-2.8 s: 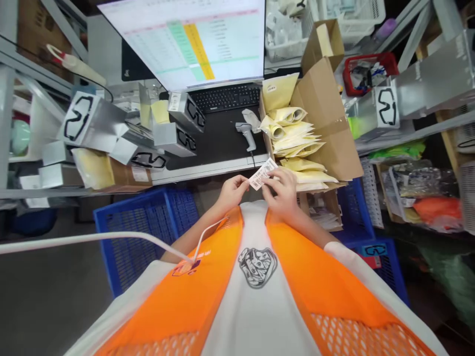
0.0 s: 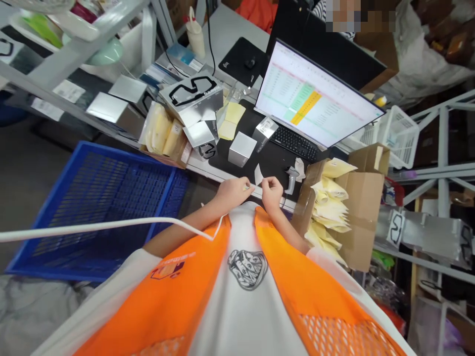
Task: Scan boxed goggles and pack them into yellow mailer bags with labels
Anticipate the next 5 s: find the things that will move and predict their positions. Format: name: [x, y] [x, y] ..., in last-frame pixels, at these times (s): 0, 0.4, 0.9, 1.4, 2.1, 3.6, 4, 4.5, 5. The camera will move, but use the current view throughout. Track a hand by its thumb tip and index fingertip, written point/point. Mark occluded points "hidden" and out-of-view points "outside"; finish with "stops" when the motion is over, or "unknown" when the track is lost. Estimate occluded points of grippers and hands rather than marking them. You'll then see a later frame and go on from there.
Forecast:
white barcode label: [258, 175] [255, 158] [243, 156] [240, 148] [239, 140] stops
yellow label backing paper: hidden hidden [227, 171] [225, 165] [231, 161] [232, 160] [230, 158] [228, 156] hidden
left hand: [253, 188]/[248, 189] [257, 171]/[255, 173] [237, 163]/[234, 166] [233, 157]/[231, 161] [235, 151]/[235, 156] [234, 151]/[237, 156] [232, 151]/[234, 156] [229, 152]/[227, 160] [234, 150]/[238, 147]
right hand: [266, 180]/[263, 185] [261, 168]/[260, 173] [259, 153]/[255, 155] [253, 148]/[254, 152] [249, 137]/[249, 140] [249, 134]/[250, 134] [233, 155]/[238, 135] [235, 156]/[233, 145] [236, 153]/[239, 148]

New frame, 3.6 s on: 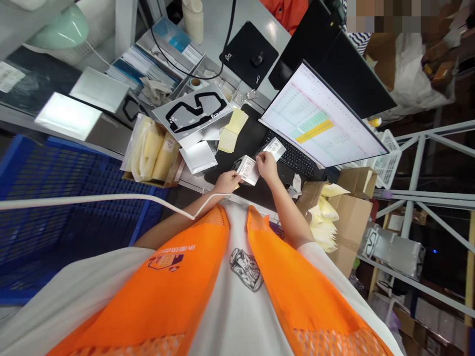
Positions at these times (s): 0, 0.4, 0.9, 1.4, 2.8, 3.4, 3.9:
white barcode label: [246, 168] [243, 169] [244, 167] [246, 169] [250, 172] [277, 219] hidden
silver goggles box: [248, 171] [245, 171] [247, 170] [246, 170] [247, 173] [258, 192] [258, 192]
yellow label backing paper: [236, 186] [234, 183] [232, 180] hidden hidden [276, 281] hidden
left hand: [239, 177]/[241, 181] [237, 176]/[238, 181] [233, 177]/[230, 185] [239, 176]/[243, 169] [239, 179]/[241, 173] [284, 273]/[286, 264] [293, 296]/[289, 290]
right hand: [257, 158]/[257, 155] [238, 180]/[244, 157] [239, 180]/[237, 167] [240, 177]/[243, 170] [249, 187]/[246, 173] [278, 282]/[274, 284] [288, 309]/[282, 303]

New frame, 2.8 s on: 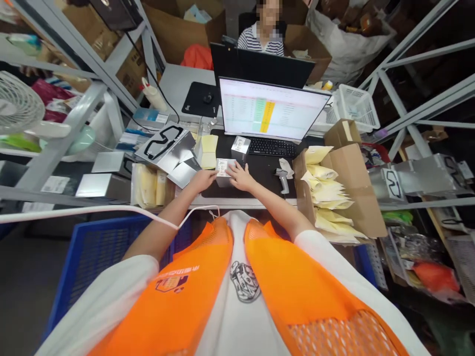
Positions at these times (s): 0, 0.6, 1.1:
white barcode label: [222, 167] [245, 184] hidden
silver goggles box: [226, 172] [237, 180] [237, 180]
left hand: [218, 177]/[220, 174] [293, 238]/[296, 231] [324, 263]/[322, 262]
right hand: [231, 181]/[224, 172] [290, 248]/[290, 253] [319, 275]/[313, 273]

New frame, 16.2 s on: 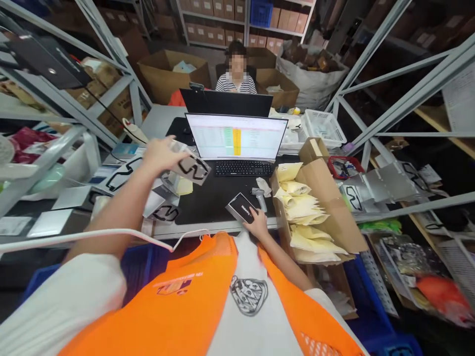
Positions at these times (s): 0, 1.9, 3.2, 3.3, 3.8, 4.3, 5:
silver goggles box: [187, 164] [200, 176] stops
black inner box with white border: [242, 209] [234, 209] [226, 206] [229, 205] stops
left hand: [186, 152]/[170, 137] [247, 221]/[250, 214] [210, 203]/[198, 191] [220, 205]/[213, 193] [244, 213]/[242, 200] [162, 216]/[164, 212] [168, 204]/[153, 202]
right hand: [245, 223]/[250, 208] [248, 219]/[248, 216] [248, 214]/[246, 210] [246, 214]/[245, 209] [248, 213]/[246, 209] [248, 225]/[249, 222] [218, 231]/[218, 229]

